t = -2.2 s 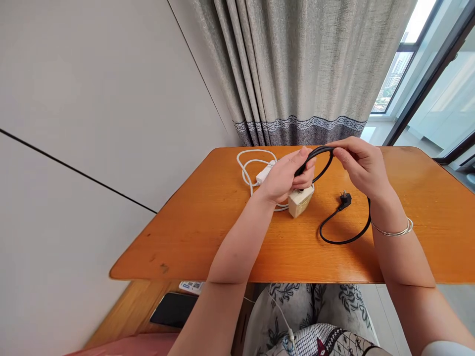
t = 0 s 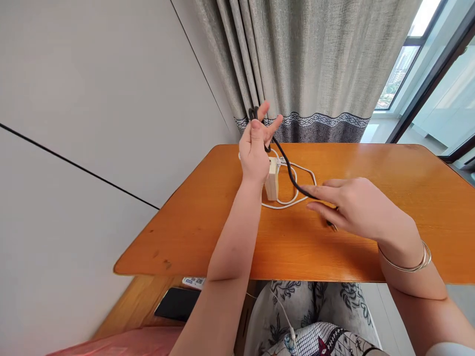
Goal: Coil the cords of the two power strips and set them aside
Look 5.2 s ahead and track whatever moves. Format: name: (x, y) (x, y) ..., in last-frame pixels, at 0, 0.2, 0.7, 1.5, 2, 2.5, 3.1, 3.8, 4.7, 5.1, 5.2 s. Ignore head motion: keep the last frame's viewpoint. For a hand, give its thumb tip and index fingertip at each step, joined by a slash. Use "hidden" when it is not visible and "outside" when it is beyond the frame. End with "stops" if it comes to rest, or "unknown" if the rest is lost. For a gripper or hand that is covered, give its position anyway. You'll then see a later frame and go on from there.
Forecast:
cream power strip with black cord: (272, 179) (293, 190) (310, 212) (303, 208) (302, 207) (300, 207) (300, 207) (303, 203) (291, 206) (300, 213) (303, 214)
left hand: (255, 112)/(266, 139) (293, 122)/(292, 152) (316, 136)/(313, 171) (307, 136)/(306, 158) (301, 131)/(299, 156) (298, 131)/(301, 154) (300, 134)/(301, 151) (284, 121)/(291, 146) (309, 146)/(309, 155) (333, 151)/(321, 178) (330, 146)/(322, 180)
right hand: (311, 200)/(300, 192) (315, 207)/(297, 204) (341, 142)/(325, 137) (331, 145)/(321, 156) (332, 139)/(315, 159) (334, 135)/(319, 157) (333, 137)/(327, 154) (314, 155)/(307, 153) (314, 166)/(306, 167) (321, 180)/(376, 94) (329, 176)/(360, 101)

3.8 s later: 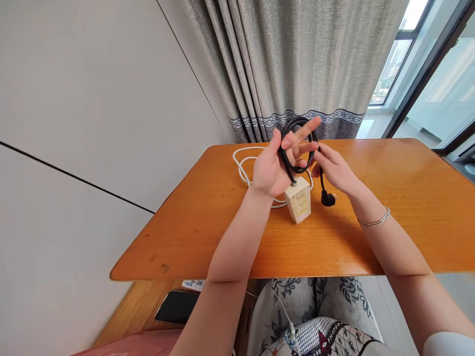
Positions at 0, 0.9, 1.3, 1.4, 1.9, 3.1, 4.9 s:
cream power strip with black cord: (298, 201) (286, 204) (294, 210) (296, 212) (294, 212) (277, 188) (322, 152)
left hand: (275, 118)/(284, 144) (301, 143)/(302, 152) (323, 147)/(315, 175) (321, 142)/(315, 176) (331, 166)/(323, 162) (212, 102)/(240, 124) (306, 137)/(299, 152)
right hand: (308, 152)/(302, 151) (307, 163)/(300, 164) (313, 177)/(362, 88) (321, 172)/(349, 96) (313, 161)/(321, 136) (285, 211)/(283, 193) (314, 152)/(320, 137)

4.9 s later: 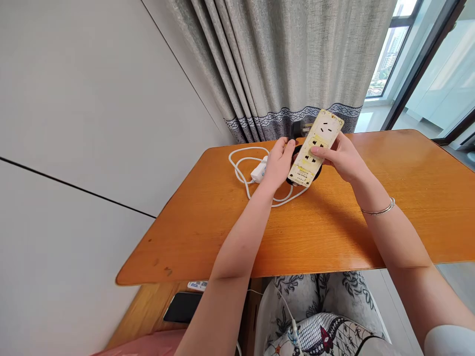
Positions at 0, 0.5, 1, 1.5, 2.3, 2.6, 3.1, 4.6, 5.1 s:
cream power strip with black cord: (315, 148) (343, 135) (381, 150) (376, 148) (379, 156) stops
white power strip with white cord: (259, 171) (259, 171) (259, 171) (259, 171) (259, 171) (256, 169) (258, 172) (270, 208) (268, 211)
left hand: (299, 134)/(294, 149) (294, 141)/(298, 140) (312, 160)/(312, 155) (318, 174)/(318, 165) (290, 168)/(288, 166) (272, 165)/(270, 165) (258, 156)/(262, 156) (293, 134)/(291, 143) (310, 163)/(301, 171)
right hand: (307, 149)/(314, 134) (343, 128)/(350, 129) (387, 147)/(396, 152) (387, 147)/(398, 153) (406, 156)/(406, 151) (368, 148)/(365, 144) (286, 187)/(286, 175) (307, 142)/(316, 105) (340, 114)/(338, 121)

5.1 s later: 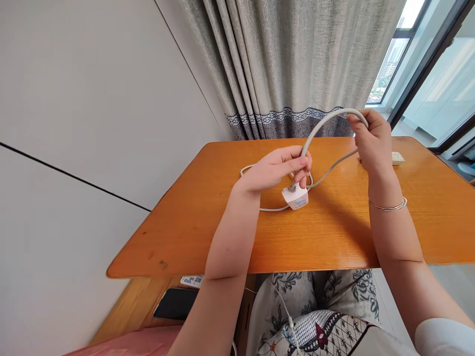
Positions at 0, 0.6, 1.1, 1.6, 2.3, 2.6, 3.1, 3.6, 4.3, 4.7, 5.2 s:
white power strip with white cord: (295, 196) (263, 152) (278, 159) (270, 169) (293, 198) (295, 192) hidden (306, 200) (290, 166) (288, 159) (260, 153)
left hand: (319, 160)/(308, 169) (216, 104)/(240, 112) (296, 128)/(301, 128) (268, 116)/(277, 124) (294, 122)/(309, 158) (305, 129)/(306, 159) (315, 135)/(304, 162) (289, 122)/(287, 152) (197, 113)/(219, 132) (169, 123)/(204, 138) (149, 111)/(192, 135)
right hand: (346, 117)/(343, 123) (306, 152)/(302, 148) (289, 178)/(282, 159) (290, 183)/(290, 170) (325, 136)/(313, 137) (322, 134)/(317, 150) (326, 128)/(332, 162) (331, 118)/(316, 153) (299, 155)/(297, 156) (304, 151)/(304, 154) (312, 144)/(306, 147)

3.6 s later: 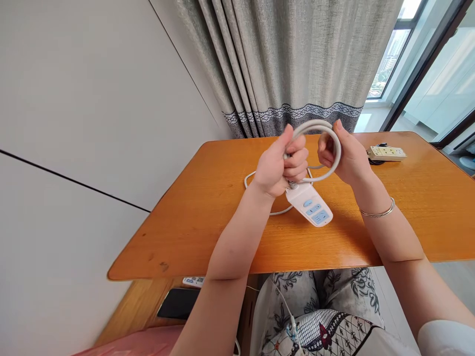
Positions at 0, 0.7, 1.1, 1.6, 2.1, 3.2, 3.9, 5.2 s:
white power strip with white cord: (310, 205) (290, 165) (285, 157) (258, 151) (261, 152) (274, 173) (292, 206) (301, 196)
left hand: (288, 118)/(287, 150) (190, 111)/(215, 130) (161, 121)/(199, 137) (138, 109)/(186, 134) (150, 109)/(201, 132) (240, 95)/(262, 140) (295, 119)/(296, 156) (297, 123)/(308, 145)
right hand: (333, 113)/(317, 151) (299, 152)/(297, 153) (304, 149)/(305, 151) (312, 141)/(306, 145) (300, 164)/(299, 168) (303, 169)/(295, 168) (318, 142)/(313, 154) (320, 124)/(312, 138)

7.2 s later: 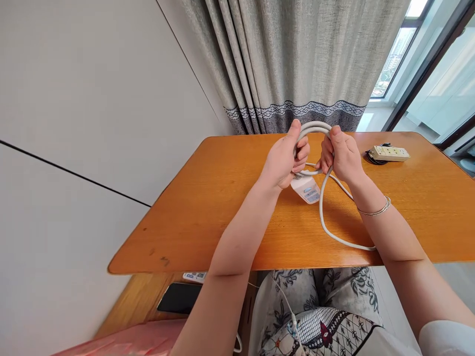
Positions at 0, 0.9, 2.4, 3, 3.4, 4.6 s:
white power strip with white cord: (306, 188) (301, 191) (304, 181) (284, 154) (269, 149) (308, 197)
left hand: (300, 109)/(299, 144) (294, 111)/(300, 139) (274, 103)/(289, 133) (208, 86)/(237, 122) (179, 96)/(225, 125) (305, 126)/(316, 163)
right hand: (329, 116)/(325, 147) (334, 126)/(327, 153) (308, 143)/(311, 147) (308, 164)/(296, 141) (299, 189)/(286, 167) (327, 147)/(311, 125)

